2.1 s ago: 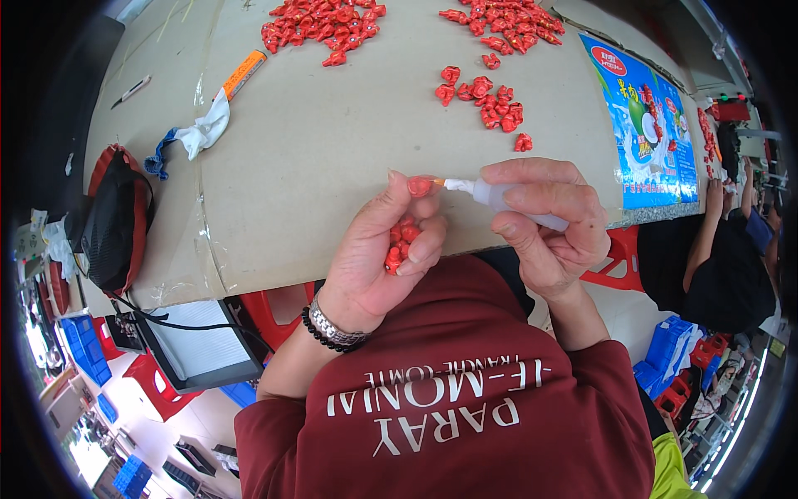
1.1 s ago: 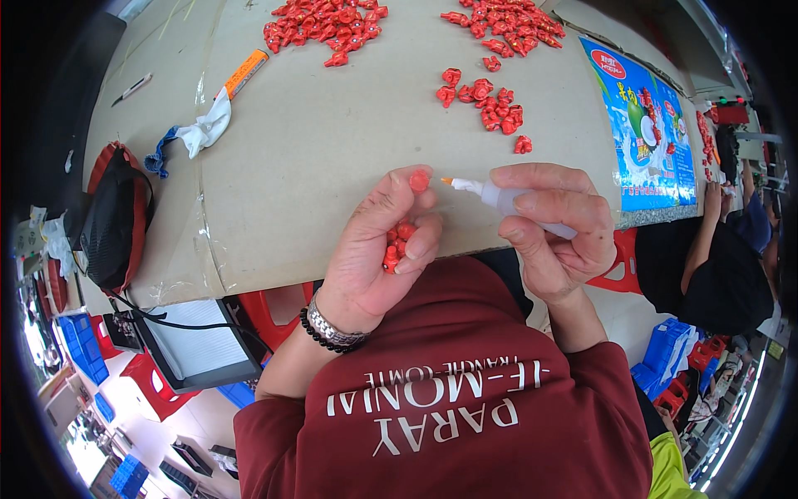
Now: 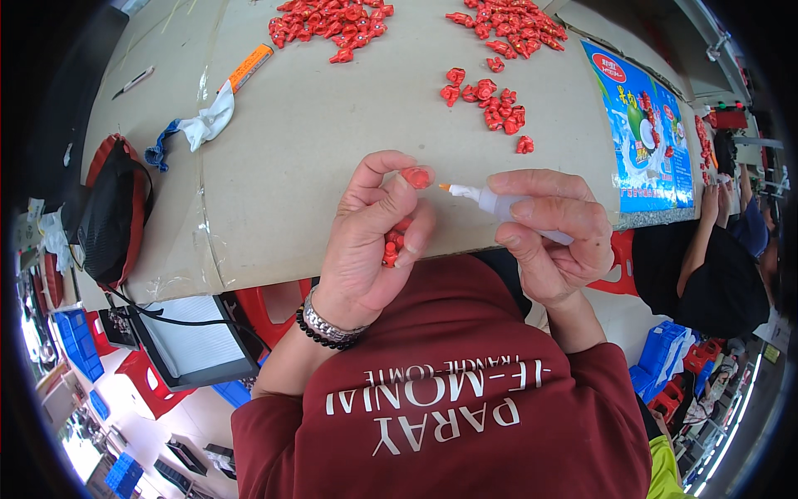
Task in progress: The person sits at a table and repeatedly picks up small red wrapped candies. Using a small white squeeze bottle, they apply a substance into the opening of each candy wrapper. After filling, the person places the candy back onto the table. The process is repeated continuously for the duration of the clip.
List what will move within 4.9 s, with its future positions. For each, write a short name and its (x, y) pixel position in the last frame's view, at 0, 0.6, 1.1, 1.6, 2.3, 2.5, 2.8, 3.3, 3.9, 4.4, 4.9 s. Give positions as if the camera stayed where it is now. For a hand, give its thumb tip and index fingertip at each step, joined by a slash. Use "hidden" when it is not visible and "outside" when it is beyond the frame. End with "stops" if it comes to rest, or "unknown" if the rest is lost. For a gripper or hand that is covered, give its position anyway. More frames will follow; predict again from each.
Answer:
small white squeeze bottle: (514, 208) (508, 199) (572, 140) (577, 69) (516, 63) (547, 84) (511, 156) (496, 186) (511, 205) (503, 201) (498, 199)
red cone-shaped candy piece: (415, 178) (416, 178) (410, 176) (403, 180) (407, 169) (409, 170) (411, 171) (414, 181) (453, 194) (444, 192) (438, 191)
red and gold candy piece: (495, 65) (495, 65) (495, 65) (495, 65) (500, 46) (497, 90) (436, 161) (424, 180) (447, 197) (444, 196) (439, 192)
handful of red candy pieces: (394, 243) (394, 243) (390, 244) (385, 244) (388, 237) (391, 237) (388, 225) (380, 223) hidden hidden hidden
left hand: (401, 179)/(406, 160) (395, 173)/(412, 169) (389, 174)/(410, 172) (384, 181)/(402, 178) (391, 173)/(408, 164) (395, 168)/(409, 165) (399, 171)/(408, 169) (405, 185)/(411, 183) (443, 192)/(437, 200) (444, 192)/(427, 202) (442, 193)/(423, 204)
right hand: (494, 226)/(524, 211) (488, 216)/(520, 198) (568, 158)/(583, 114) (549, 77)/(556, 57) (511, 78)/(511, 61) (501, 98)/(504, 82) (452, 166)/(455, 146) (440, 189)/(445, 168) (460, 198)/(473, 190) (458, 197)/(473, 190) (454, 200)/(458, 190)

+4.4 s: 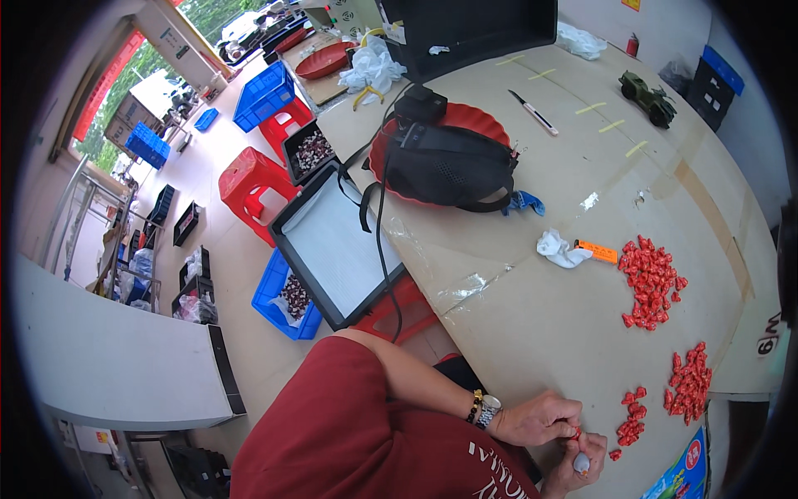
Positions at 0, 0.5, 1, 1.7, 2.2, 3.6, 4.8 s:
small white squeeze bottle: (581, 463) (581, 459) (582, 458) (587, 454) (573, 429) (571, 455) (692, 440)
red cone-shaped candy piece: (574, 432) (572, 428) (574, 430) (580, 427) (566, 403) (571, 422) hidden
handful of red candy pieces: hidden hidden hidden hidden (549, 392) (551, 415) (559, 414)
left hand: (574, 432)/(564, 426) (571, 430)/(561, 424) (574, 430)/(563, 425) (576, 425)/(568, 421) (567, 404)/(561, 404) (570, 423)/(566, 422) (597, 391)/(604, 402)
right hand: (572, 439)/(578, 443) (567, 437)/(574, 436) (569, 436)/(573, 438) (577, 430)/(582, 435) (568, 417)/(572, 420) (571, 436)/(576, 441) (686, 427)/(692, 425)

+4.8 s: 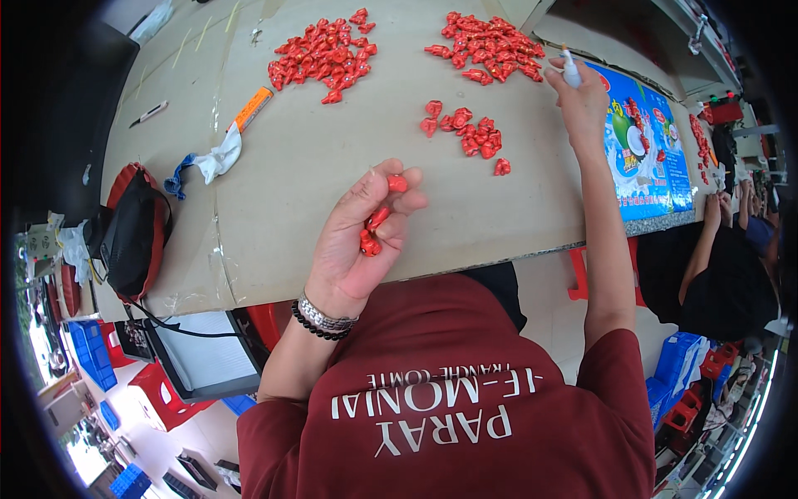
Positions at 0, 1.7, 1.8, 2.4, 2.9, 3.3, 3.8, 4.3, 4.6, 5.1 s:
small white squeeze bottle: (571, 71) (482, 188) (479, 189) (465, 187) (472, 215) (465, 217) (462, 218) (464, 218) (467, 220) (475, 217)
handful of red candy pieces: (373, 233) (373, 255) (374, 256) (378, 260) stops
red cone-shaped candy piece: (397, 183) (392, 206) (393, 206) (395, 204) (392, 203) (394, 205) stops
left hand: (369, 172)/(398, 166) (364, 194)/(395, 192) (364, 195)/(395, 194) (376, 201)/(398, 201) (377, 198)/(400, 202) (375, 198)/(402, 203) (376, 198)/(405, 208) (380, 200)/(406, 210) (381, 201)/(407, 209) (382, 204)/(401, 204)
right hand: (546, 71)/(552, 65) (472, 210)/(481, 166) (470, 212)/(477, 167) (464, 209)/(480, 162) (463, 234)/(484, 199) (458, 235)/(476, 204) (454, 235)/(472, 208) (455, 235)/(472, 205) (457, 237)/(476, 209) (463, 234)/(489, 205)

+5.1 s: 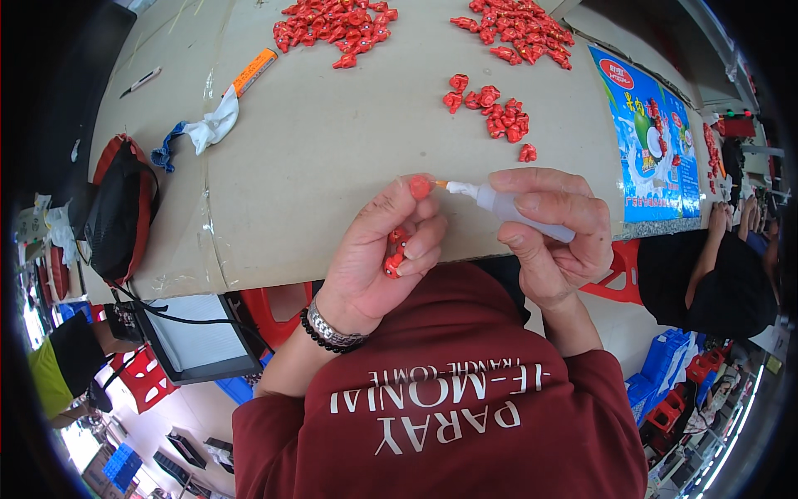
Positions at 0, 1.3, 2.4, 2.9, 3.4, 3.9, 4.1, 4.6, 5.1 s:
small white squeeze bottle: (512, 208) (512, 212) (482, 86) (471, 109) (498, 168) (495, 178) (490, 183) (484, 188) (476, 178)
handful of red candy pieces: (395, 251) (388, 254) (379, 256) (373, 258) (366, 230) (364, 225) (365, 225) (376, 223) (375, 215)
red cone-shaped candy piece: (419, 187) (412, 183) (400, 194) (397, 185) (401, 187) (411, 191) (408, 197) (414, 202) (410, 195)
red and gold candy piece: (453, 102) (453, 102) (453, 102) (447, 104) (420, 174) (415, 189) (413, 198) (420, 202) (415, 194)
left hand: (399, 183)/(422, 185) (395, 191)/(402, 166) (380, 196)/(400, 185) (374, 189)/(397, 180) (378, 191)/(394, 187) (398, 202)/(399, 197) (399, 202)/(398, 200) (408, 207)/(405, 208) (406, 200)/(409, 204)
right hand: (495, 226)/(529, 197) (492, 235)/(530, 210) (475, 91)/(463, 75) (468, 108)/(461, 100) (434, 173)/(432, 158) (427, 189)/(434, 177) (424, 197)/(437, 190) (426, 206)/(441, 199) (416, 196)/(436, 194)

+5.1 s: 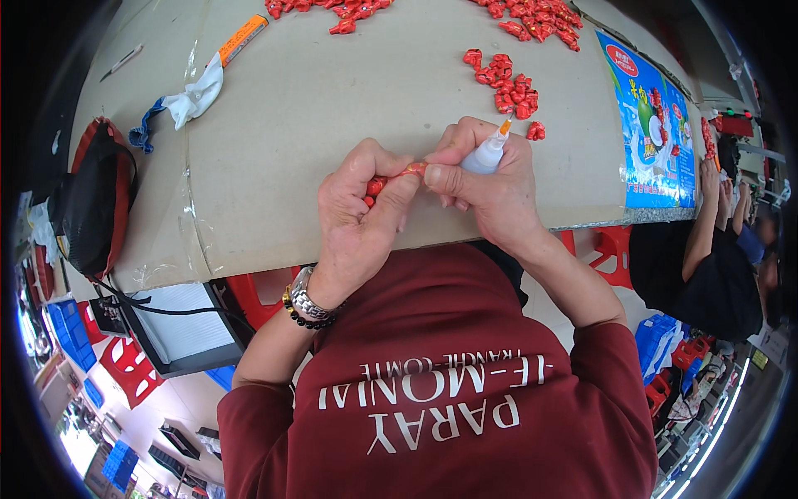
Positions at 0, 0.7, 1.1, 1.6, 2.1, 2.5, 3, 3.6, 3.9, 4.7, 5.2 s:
small white squeeze bottle: (486, 153) (487, 144) (487, 173) (500, 180) (601, 67) (619, 89) (510, 152) (535, 133) (627, 99) (617, 141) (546, 135)
handful of red candy pieces: (374, 191) (370, 182) (362, 189) (379, 192) (387, 225) (378, 225) (394, 226) (393, 216) (382, 201) (426, 225) (403, 211)
red cone-shaped candy piece: (411, 170) (408, 159) (412, 164) (415, 168) (553, 55) (561, 58) stops
red and gold candy piece: (421, 168) (422, 158) (428, 167) (436, 170) (567, 57) (572, 67) stops
small red candy piece: hidden hidden hidden hidden (406, 162) (405, 158) (417, 155) (468, 140) (595, 80) (606, 96) (606, 96)
red cone-shaped candy piece: hidden hidden hidden hidden hidden hidden hidden hidden hidden (439, 189) (410, 163)
left hand: (409, 175)/(413, 180) (405, 160)/(402, 166) (393, 159)/(397, 171) (410, 172)/(414, 169) (387, 148)/(426, 153) (382, 144)/(430, 135) (383, 142)/(436, 162) (356, 124)/(424, 152) (367, 140)/(400, 145) (421, 178)/(464, 135) (370, 135)/(424, 159)
right hand: (421, 171)/(442, 169) (424, 159)/(436, 153) (422, 176)/(431, 153) (442, 176)/(449, 160) (573, 61)/(573, 58) (586, 80)/(591, 54) (457, 162)/(450, 123) (481, 135)/(483, 137) (601, 84)/(601, 87) (600, 152)/(613, 113) (533, 154)/(536, 104)

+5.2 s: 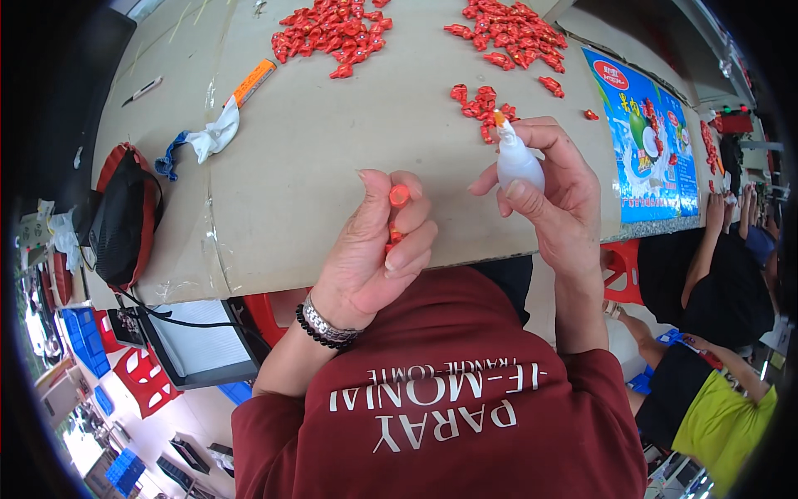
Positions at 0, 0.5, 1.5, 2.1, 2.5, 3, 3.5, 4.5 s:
small white squeeze bottle: (517, 162) (528, 151) (505, 181) (504, 185) (509, 182) (516, 185) (516, 193) (590, 136)
handful of red candy pieces: (394, 238) (396, 211) (406, 216) (407, 220) (407, 220) (404, 222) (400, 224) (394, 218)
red cone-shaped candy piece: (399, 196) (414, 169) (419, 172) (421, 175) (423, 174) (420, 172) (418, 173) (401, 180)
left hand: (364, 173)/(411, 192) (381, 149)/(415, 149) (393, 158)/(429, 166) (396, 164)/(430, 167) (400, 166)/(428, 169) (407, 171)/(417, 165) (405, 177)/(407, 156) (383, 178)/(402, 169)
right hand: (505, 181)/(508, 134) (518, 167)/(544, 132) (495, 206)/(525, 173) (493, 203)/(518, 171) (495, 201)/(524, 168) (501, 203)/(538, 170) (502, 213)/(538, 183) (569, 138)/(580, 114)

